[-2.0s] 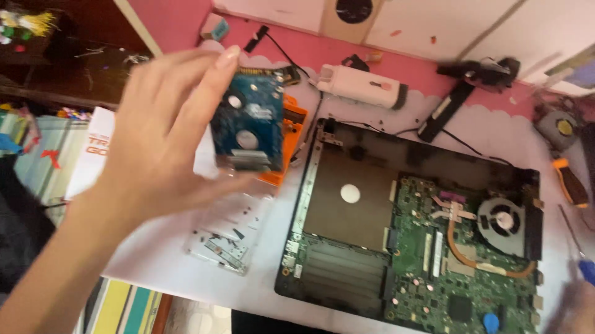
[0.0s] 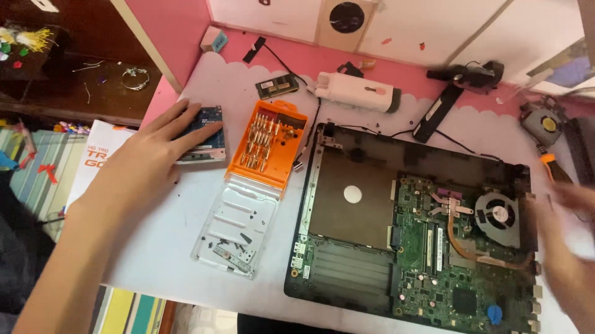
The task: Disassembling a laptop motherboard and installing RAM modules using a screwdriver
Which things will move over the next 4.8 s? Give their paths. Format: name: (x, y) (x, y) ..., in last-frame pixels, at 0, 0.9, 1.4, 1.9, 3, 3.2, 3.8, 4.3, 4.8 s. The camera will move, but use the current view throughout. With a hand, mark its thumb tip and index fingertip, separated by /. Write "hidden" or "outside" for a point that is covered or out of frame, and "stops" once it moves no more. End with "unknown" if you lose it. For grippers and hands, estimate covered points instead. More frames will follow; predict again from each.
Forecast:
green RAM module: (277, 86) (275, 75) (454, 213) (555, 268) (460, 263) (449, 252) (436, 238) (443, 235) (445, 237)
left hand: (160, 162)/(218, 124) (220, 168)/(220, 129) (416, 201)/(422, 182) (440, 263)/(436, 244) (444, 255)/(448, 264) (443, 264)/(443, 259) (433, 233)/(417, 253) (444, 230)/(427, 249) (441, 232)/(427, 252)
right hand: (543, 195)/(553, 188) (289, 76)/(288, 69) (471, 213)/(470, 205) (579, 272)/(584, 263) (448, 253)/(457, 233) (433, 244)/(441, 220) (575, 276)/(556, 269) (563, 268)/(557, 276) (563, 268)/(553, 274)

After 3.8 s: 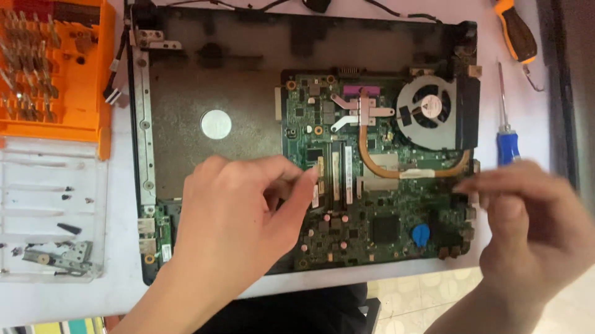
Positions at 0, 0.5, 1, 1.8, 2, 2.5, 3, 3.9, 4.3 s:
green RAM module: (316, 178) (323, 173) (331, 173) (328, 177) (324, 176) (314, 177) (314, 181) (303, 184) (296, 184)
left hand: (311, 173)/(291, 207) (320, 167)/(302, 200) (323, 167)/(303, 203) (319, 169)/(299, 204) (316, 167)/(292, 207) (310, 168)/(280, 210) (310, 173)/(281, 209) (302, 174)/(281, 208) (299, 177)/(275, 209)
right hand: (507, 197)/(485, 185) (497, 172)/(489, 183) (498, 173)/(485, 181) (492, 173)/(485, 181) (493, 174)/(486, 185) (487, 178)/(481, 185) (484, 179)/(482, 185) (478, 177)/(473, 188) (474, 178)/(473, 189)

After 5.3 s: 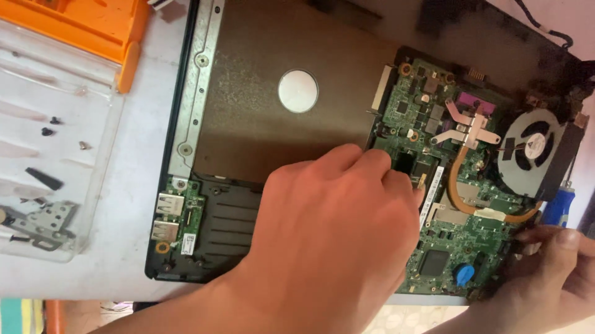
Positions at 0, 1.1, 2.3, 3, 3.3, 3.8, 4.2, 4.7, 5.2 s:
green RAM module: (416, 187) (420, 178) (448, 198) (450, 196) (445, 197) (439, 198) (436, 197) (433, 188) (441, 190)
left hand: (360, 211)/(370, 235) (415, 184)/(374, 218) (437, 189)/(393, 222) (436, 189)/(392, 220) (432, 187)/(387, 222) (434, 185)/(387, 221) (423, 184)/(383, 223) (376, 207)/(386, 235) (389, 197)/(386, 226)
right hand: (563, 231)/(549, 239) (569, 231)/(548, 240) (585, 237)/(558, 243) (579, 235)/(556, 245) (577, 235)/(559, 242) (576, 234)/(558, 243) (577, 233)/(559, 243) stops

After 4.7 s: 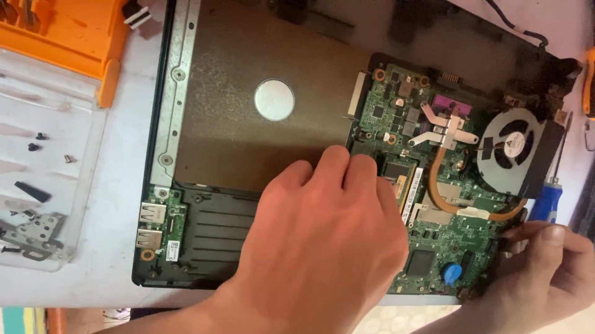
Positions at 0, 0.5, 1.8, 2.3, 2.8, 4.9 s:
green RAM module: (395, 190) (402, 193) (444, 235) (442, 242) (473, 261) hidden
left hand: (346, 210)/(354, 237) (357, 200)/(353, 229) outside unknown
right hand: (552, 231)/(533, 240) (555, 229)/(537, 236) (450, 286)/(518, 251) (400, 302)/(524, 192) (460, 315)/(506, 257) outside

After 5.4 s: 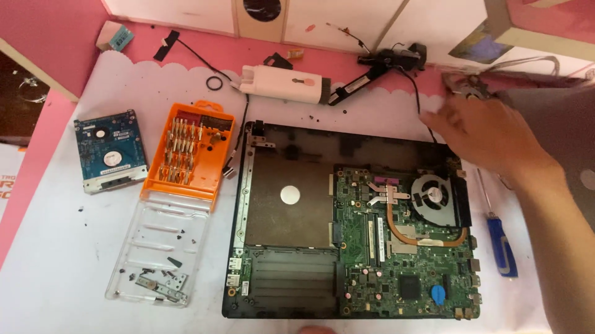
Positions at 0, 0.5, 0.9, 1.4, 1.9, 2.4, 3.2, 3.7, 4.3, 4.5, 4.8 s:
green RAM module: hidden hidden (271, 306) (256, 260) (246, 247) (316, 272) (343, 262) (327, 209) (321, 219) stops
open laptop base with motherboard: (353, 223) (352, 227) (353, 202) (356, 196) (343, 209) (335, 215) (335, 215) (331, 217) (335, 220) stops
right hand: (424, 118)/(446, 131) (450, 163)/(458, 166) (458, 175)/(469, 176) (476, 193)/(489, 214) (463, 242)/(476, 267) (456, 246)/(457, 242) (357, 263)/(355, 250) (331, 212)/(318, 199) (321, 217)/(312, 209) stops

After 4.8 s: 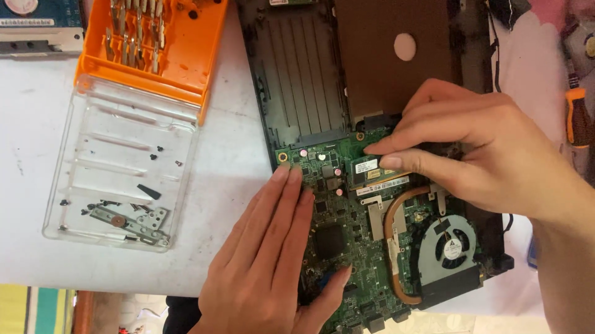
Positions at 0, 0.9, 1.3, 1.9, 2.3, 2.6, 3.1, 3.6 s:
green RAM module: (379, 168) (377, 168) (374, 165) (373, 154) (369, 158) (377, 140) (371, 157) (369, 157)
left hand: (354, 267)/(312, 194) (348, 263)/(310, 192) (341, 257)/(306, 187) (335, 244)/(304, 182) stops
right hand: (386, 168)/(369, 149) (384, 164)/(366, 150) (380, 159)/(363, 147) (381, 142)/(373, 130) (378, 146)/(364, 134) (384, 129)/(373, 116) (380, 149)/(364, 133) (379, 149)/(364, 137)

